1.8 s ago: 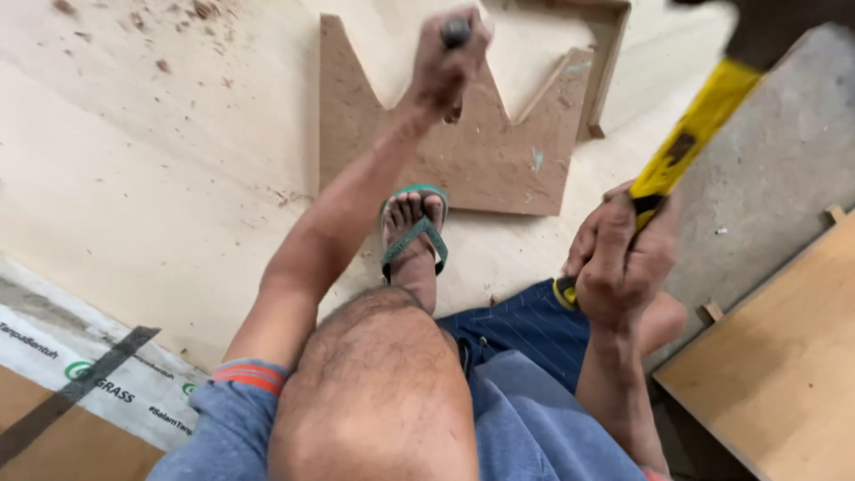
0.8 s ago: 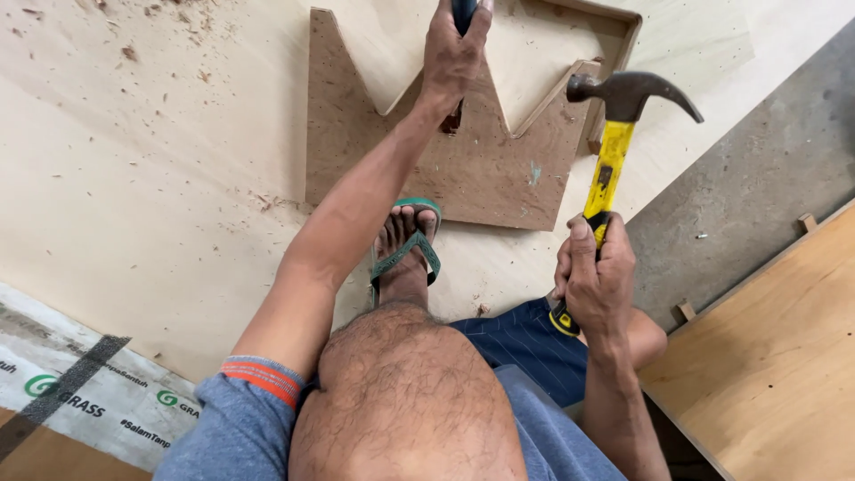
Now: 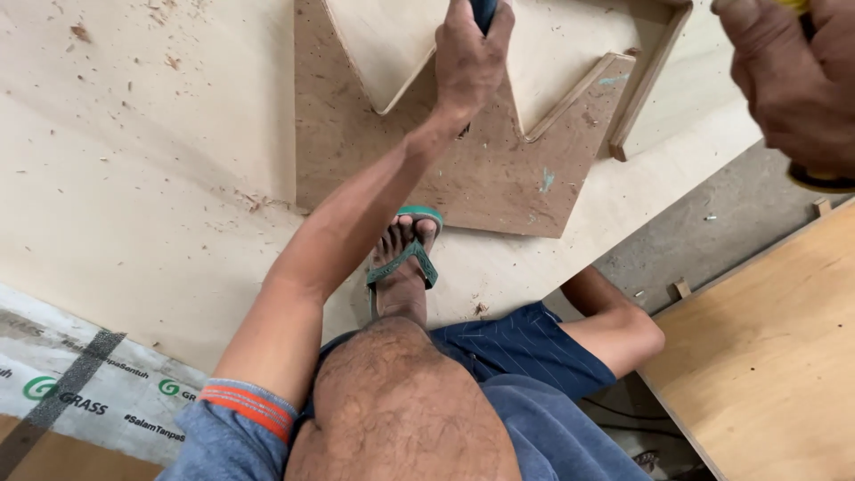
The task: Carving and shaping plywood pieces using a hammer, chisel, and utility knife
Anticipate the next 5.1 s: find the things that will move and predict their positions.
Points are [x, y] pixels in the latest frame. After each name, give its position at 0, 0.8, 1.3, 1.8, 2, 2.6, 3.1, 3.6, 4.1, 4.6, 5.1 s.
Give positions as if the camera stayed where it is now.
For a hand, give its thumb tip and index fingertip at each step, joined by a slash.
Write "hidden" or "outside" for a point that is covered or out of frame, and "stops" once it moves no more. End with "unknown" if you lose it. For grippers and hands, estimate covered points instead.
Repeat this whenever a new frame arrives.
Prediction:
yellow-handled claw hammer: [802, 27] outside [729, 101] [620, 251] [631, 228] [648, 196] stops
blue-handled chisel: [481, 27] [507, 28] [488, 77] [417, 108] [421, 115] outside [197, 29] [285, 56] [276, 104] [269, 93] [396, 107]
brown crown-shaped plywood piece: [452, 158] [452, 158] [452, 158] [452, 158] [452, 158] [452, 158] [452, 158] [452, 158] [452, 158] [452, 158] [451, 135]
narrow plywood offcut strip: hidden hidden [496, 46] [496, 46] [496, 46] [488, 64] [495, 29] outside hidden hidden hidden
left hand: [508, 5]/outside [529, 27]/[514, 11] [492, 94]/[486, 88] [458, 121]/[450, 123] [460, 121]/[452, 132] outside outside/[210, 22] [306, 42]/[291, 8] [313, 60]/[283, 1] [314, 53]/[292, 6] [442, 111]/[447, 88]
right hand: outside/[738, 71] [691, 13]/[698, 68] [684, 139]/[659, 148] [589, 261]/[574, 261] [604, 241]/[589, 242] [494, 32]/outside [477, 77]/[482, 2] outside outside [454, 154]/[450, 164] unknown

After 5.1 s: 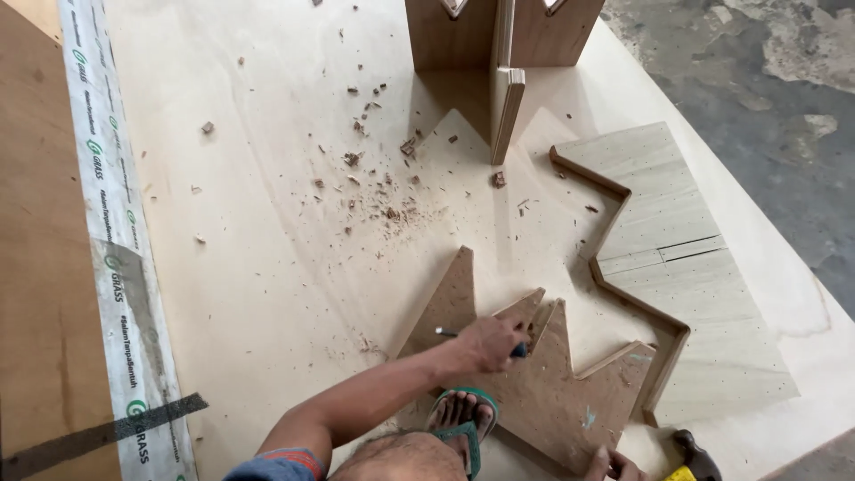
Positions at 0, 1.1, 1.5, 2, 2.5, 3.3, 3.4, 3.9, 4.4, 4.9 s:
yellow-handled claw hammer: [689, 465] [689, 465] outside [620, 446] [597, 406] [673, 350] [739, 360] [599, 321] [657, 311] [572, 431]
blue-handled chisel: [484, 342] [504, 356] [535, 341] [528, 313] [554, 313] [558, 319] [555, 320] [552, 334] [544, 320] [510, 388]
brown crown-shaped plywood piece: [518, 371] [533, 383] [514, 384] stops
left hand: [515, 354]/[523, 342] [534, 374]/[534, 365] [550, 348]/[537, 351] [559, 322]/[536, 322] [576, 312]/[563, 320] [579, 315]/[564, 330] [577, 318]/[564, 333] [576, 335]/[565, 342] [568, 316]/[552, 327] [532, 420]/[525, 408]

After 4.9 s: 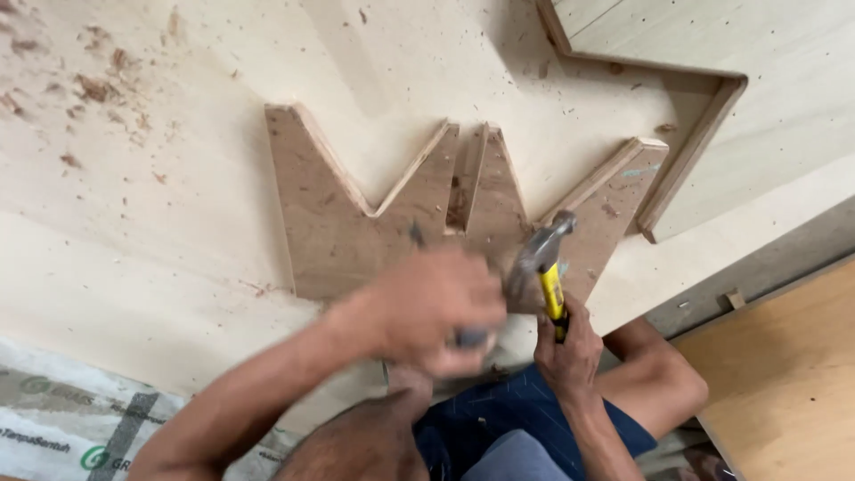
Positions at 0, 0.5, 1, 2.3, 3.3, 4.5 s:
yellow-handled claw hammer: [552, 287] [602, 280] [597, 286] [639, 388] [589, 322] [555, 252]
blue-handled chisel: [448, 297] [499, 300] [502, 291] [531, 267] [417, 183] [353, 193]
left hand: [487, 338]/[474, 328] [546, 352]/[525, 350] [548, 338]/[533, 335] [562, 292]/[533, 284] [463, 200]/[460, 193] [394, 163]/[394, 143]
right hand: [546, 312]/[562, 290] [586, 289]/[579, 276] [581, 292]/[578, 285] [605, 410]/[599, 395] [573, 347]/[550, 344] [558, 286]/[548, 258]

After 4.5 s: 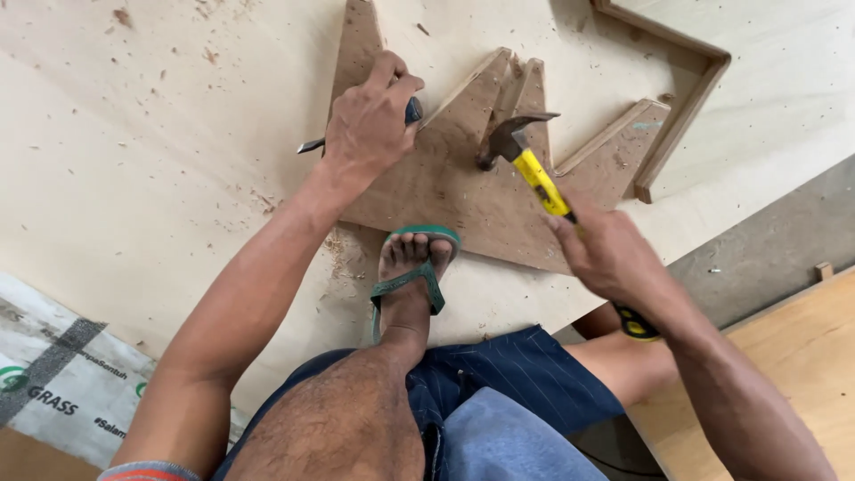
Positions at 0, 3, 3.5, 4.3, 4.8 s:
yellow-handled claw hammer: [550, 198] [575, 292] stops
blue-handled chisel: [363, 130] hidden [610, 269] [651, 386] [481, 328]
brown crown-shaped plywood piece: [474, 176] [401, 217] [463, 252] [435, 208] [482, 196]
right hand: [555, 221]/[543, 203] [492, 244]/[435, 183] [588, 257]/[606, 240] [643, 388]/[631, 373] [488, 330]/[471, 313]

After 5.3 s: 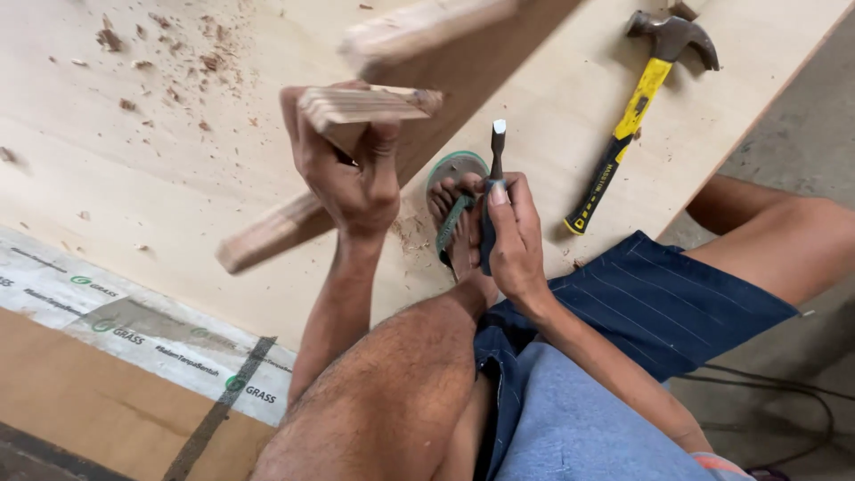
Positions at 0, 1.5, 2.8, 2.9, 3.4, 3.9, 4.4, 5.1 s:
blue-handled chisel: [493, 194] [513, 128] [511, 86] [503, 83] [481, 102] [467, 115] [477, 47] [489, 33]
brown crown-shaped plywood piece: [407, 120] [418, 91] [415, 42] [406, 48] [416, 68] [404, 59] [408, 47] [407, 55]
left hand: [394, 110]/[368, 88] [415, 90]/[393, 82] [426, 67]/[401, 47] [421, 75]/[401, 58] [433, 98]/[401, 73] [427, 87]/[401, 119] [420, 81]/[392, 79] [418, 80]/[382, 76]
right hand: [494, 191]/[478, 197] [502, 90]/[475, 133] [479, 44]/[476, 104] [473, 45]/[477, 104] [466, 110]/[490, 125] [464, 131]/[464, 128] [431, 51]/[463, 49] [431, 60]/[478, 33]

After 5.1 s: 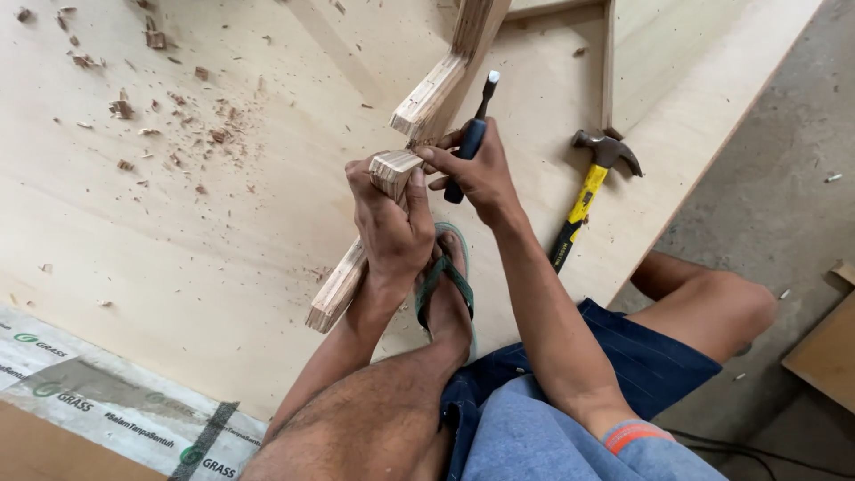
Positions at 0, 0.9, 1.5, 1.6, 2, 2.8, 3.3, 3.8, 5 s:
blue-handled chisel: [472, 136] [444, 222] [456, 220] [461, 217] [493, 193] [461, 141] [472, 146] [459, 202] [431, 194]
right hand: [425, 151]/[462, 135] [450, 206]/[431, 201] [458, 196]/[436, 202] [460, 194]/[440, 200] [484, 175]/[471, 191] [480, 140]/[487, 151] [466, 153]/[469, 169] [463, 191]/[446, 189] [432, 200]/[419, 198]

